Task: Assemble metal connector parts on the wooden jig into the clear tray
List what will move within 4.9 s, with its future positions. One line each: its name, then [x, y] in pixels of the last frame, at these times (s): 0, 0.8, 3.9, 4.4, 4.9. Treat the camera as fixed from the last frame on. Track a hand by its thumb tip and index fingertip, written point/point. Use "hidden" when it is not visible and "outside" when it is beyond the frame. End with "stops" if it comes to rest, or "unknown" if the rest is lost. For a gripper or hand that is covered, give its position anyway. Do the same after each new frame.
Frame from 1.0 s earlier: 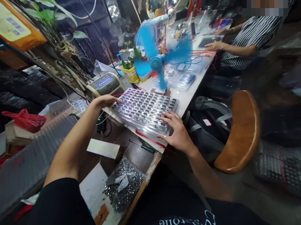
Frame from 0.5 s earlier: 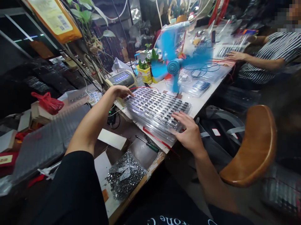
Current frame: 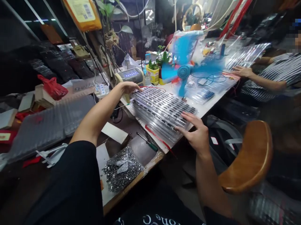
clear tray filled with metal connectors: [161, 109] [148, 135] [92, 144] stops
clear ribbed plastic tray lid: [161, 108] [142, 139] [88, 145] [71, 146] [90, 150]
left hand: [142, 91]/[141, 92] [106, 124]/[107, 107] [63, 170]/[60, 173] [14, 190]/[21, 179] [53, 216]/[50, 204]
right hand: [175, 125]/[180, 114] [179, 166]/[173, 160] [104, 121]/[104, 117] unknown

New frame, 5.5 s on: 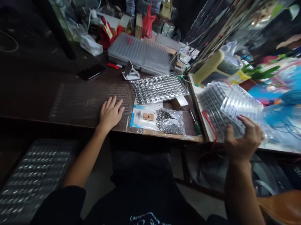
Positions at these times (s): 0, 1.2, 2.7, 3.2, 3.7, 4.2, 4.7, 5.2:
clear ribbed plastic tray lid: [244, 109] [226, 109] [238, 105] [238, 105] [238, 105] [238, 105] [238, 105] hidden
small metal connector: hidden hidden hidden hidden hidden hidden [143, 101] [149, 110]
left hand: [124, 107]/[123, 99] [124, 109]/[123, 101] [124, 108]/[124, 102] [122, 111]/[124, 104] [124, 108]/[124, 102] [129, 108]/[130, 103] [145, 101]/[143, 102] [149, 108]/[149, 108]
right hand: [225, 124]/[232, 115] [249, 124]/[245, 121] unknown

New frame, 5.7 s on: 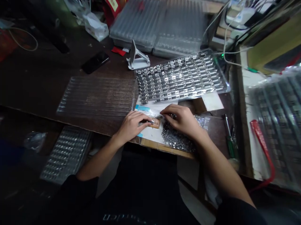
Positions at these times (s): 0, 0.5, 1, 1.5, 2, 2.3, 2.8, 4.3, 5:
small metal connector: [150, 122] [143, 114] [150, 118] [157, 120] [133, 109] [125, 114] hidden [113, 114] [113, 114]
small metal connector: hidden hidden hidden hidden hidden hidden hidden [151, 122] [143, 117]
left hand: [151, 123]/[151, 122] [145, 116]/[145, 116] [150, 118]/[149, 117] [157, 122]/[156, 122] [133, 110]/[132, 108] [124, 113]/[124, 114] [127, 108]/[129, 106] [152, 124]/[152, 121] [145, 118]/[145, 117]
right hand: [165, 114]/[159, 116] [157, 120]/[153, 121] [160, 118]/[160, 117] [168, 111]/[164, 111] [158, 120]/[152, 120] [154, 124]/[151, 124] [170, 119]/[168, 119] [160, 118]/[156, 118] [163, 115]/[160, 113]

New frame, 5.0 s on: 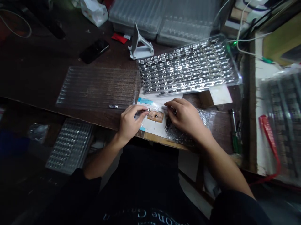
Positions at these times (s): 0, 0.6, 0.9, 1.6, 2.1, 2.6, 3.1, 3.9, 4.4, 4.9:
small metal connector: [146, 110] [148, 112] [148, 113] [148, 112] [148, 112] [161, 114] [160, 115] [126, 106] [123, 107] [122, 107]
left hand: [148, 111]/[148, 110] [150, 113]/[149, 111] [149, 112]/[149, 111] [149, 113]/[149, 111] [149, 112]/[149, 111] [162, 115]/[161, 114] [162, 115]/[161, 116] [124, 105]/[124, 106] [139, 99]/[141, 96] [159, 91]/[160, 91]
right hand: [167, 108]/[164, 106] [165, 114]/[163, 114] [156, 117]/[153, 117] [158, 117]/[154, 116] [156, 120]/[149, 119] [172, 117]/[172, 116] [176, 109]/[169, 109] [159, 118]/[155, 117] [171, 117]/[171, 119] [170, 110]/[165, 109]

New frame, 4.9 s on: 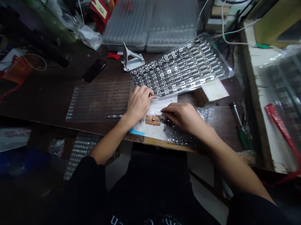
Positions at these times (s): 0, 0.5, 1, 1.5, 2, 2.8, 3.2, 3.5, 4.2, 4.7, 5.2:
small metal connector: [152, 97] [143, 116] [151, 121] [150, 120] [143, 116] [155, 118] [155, 118] [144, 112] [122, 116] [120, 116] [117, 117]
left hand: [152, 96]/[152, 97] [145, 118]/[145, 116] [153, 121]/[151, 120] [153, 121]/[152, 120] [147, 117]/[146, 117] [157, 119]/[156, 118] [157, 120]/[156, 119] [144, 113]/[144, 112] [122, 116]/[122, 116] [136, 107]/[139, 106] [159, 94]/[160, 95]
right hand: [164, 113]/[160, 113] [166, 113]/[158, 111] [163, 115]/[156, 115] [160, 117]/[155, 118] [158, 117]/[155, 117] [165, 119]/[165, 120] [166, 118]/[163, 118] [159, 116]/[155, 117] [152, 124]/[149, 125] [161, 120]/[162, 121] [165, 115]/[159, 115]

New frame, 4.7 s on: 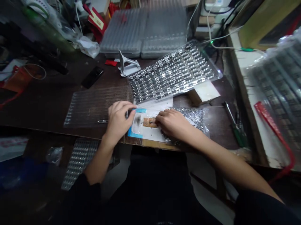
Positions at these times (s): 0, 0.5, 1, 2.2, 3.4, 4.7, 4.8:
small metal connector: hidden [153, 96] [146, 121] [142, 120] [151, 120] [115, 121] [115, 121]
left hand: [133, 110]/[136, 109] [154, 97]/[155, 98] [148, 123]/[146, 120] [144, 120]/[143, 119] [151, 119]/[150, 119] [160, 101]/[161, 98] [166, 96]/[166, 95]
right hand: [158, 122]/[159, 122] [161, 117]/[155, 117] [158, 114]/[154, 116] [150, 124]/[148, 123] [160, 116]/[157, 117] [163, 121]/[162, 122] [164, 121]/[163, 123]

